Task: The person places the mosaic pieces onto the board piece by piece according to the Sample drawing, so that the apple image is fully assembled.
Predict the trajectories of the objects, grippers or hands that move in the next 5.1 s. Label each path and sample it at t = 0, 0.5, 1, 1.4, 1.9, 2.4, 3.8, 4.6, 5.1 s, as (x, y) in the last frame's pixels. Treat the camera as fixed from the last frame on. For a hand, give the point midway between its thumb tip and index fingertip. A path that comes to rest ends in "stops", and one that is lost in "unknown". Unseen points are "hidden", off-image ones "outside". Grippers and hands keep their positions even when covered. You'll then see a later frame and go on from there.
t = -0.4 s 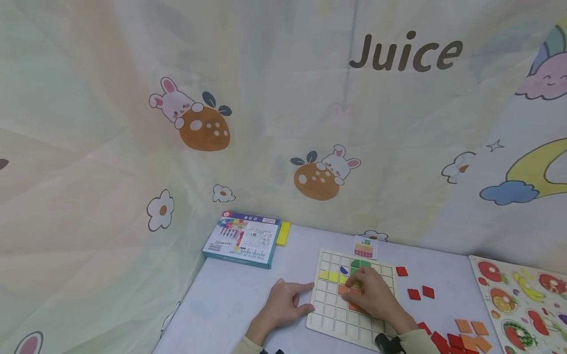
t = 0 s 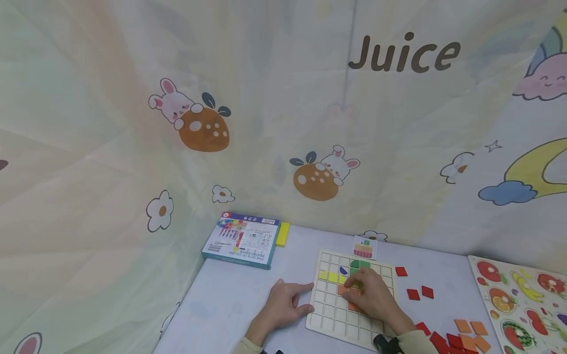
orange square tile: (462, 325) (463, 325) (464, 325) (461, 324) (460, 321) (405, 300) (343, 301) stops
right hand: (345, 294) (416, 300) (469, 329) (467, 332) (463, 329) (408, 305) (345, 306) (413, 308) (470, 343)

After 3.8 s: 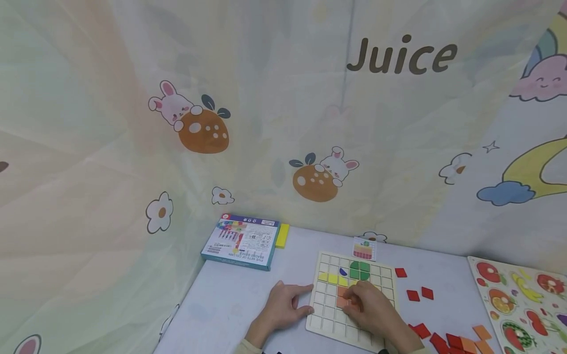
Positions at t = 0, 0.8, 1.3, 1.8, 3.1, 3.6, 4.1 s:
orange square tile: (469, 344) (469, 344) (469, 344) hidden (337, 285) (331, 289) (331, 289)
right hand: (345, 308) (413, 309) (470, 343) unknown

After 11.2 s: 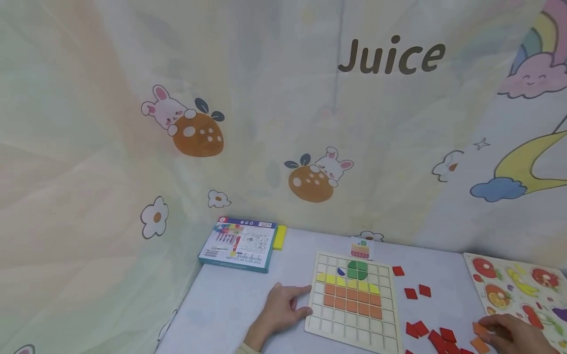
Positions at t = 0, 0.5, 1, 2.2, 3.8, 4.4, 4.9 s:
orange square tile: hidden (443, 300) (367, 283) (319, 285) stops
orange square tile: (480, 345) (480, 345) (480, 345) (480, 345) (480, 345) (440, 324) (410, 308)

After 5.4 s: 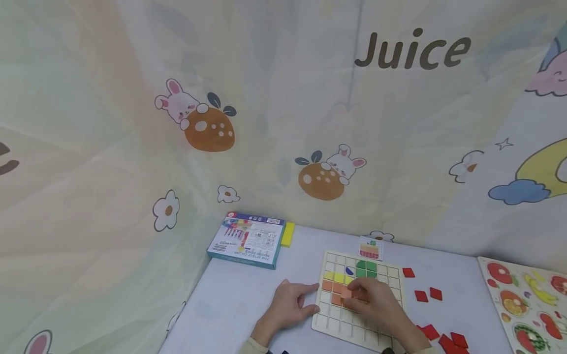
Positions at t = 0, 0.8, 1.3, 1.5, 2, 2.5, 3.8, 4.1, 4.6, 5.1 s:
orange square tile: (346, 292) (326, 295) stops
red square tile: (430, 332) (430, 332) (430, 332) (430, 332) (430, 333) (430, 333) (437, 324) (434, 316) (402, 300) (347, 299)
right hand: (347, 298) (326, 300) (326, 300) (326, 300) (404, 314) (420, 335) (436, 334) (433, 323) (404, 303) (345, 302)

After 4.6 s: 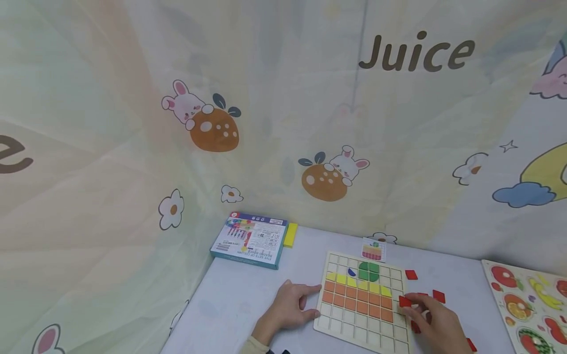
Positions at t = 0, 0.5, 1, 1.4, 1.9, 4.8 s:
red square tile: (405, 302) (349, 300) (326, 308) stops
red square tile: hidden (453, 347) (453, 347) (453, 347) (453, 347) (426, 328)
right hand: (407, 305) (347, 303) (326, 314) (326, 312) (326, 312) (427, 335)

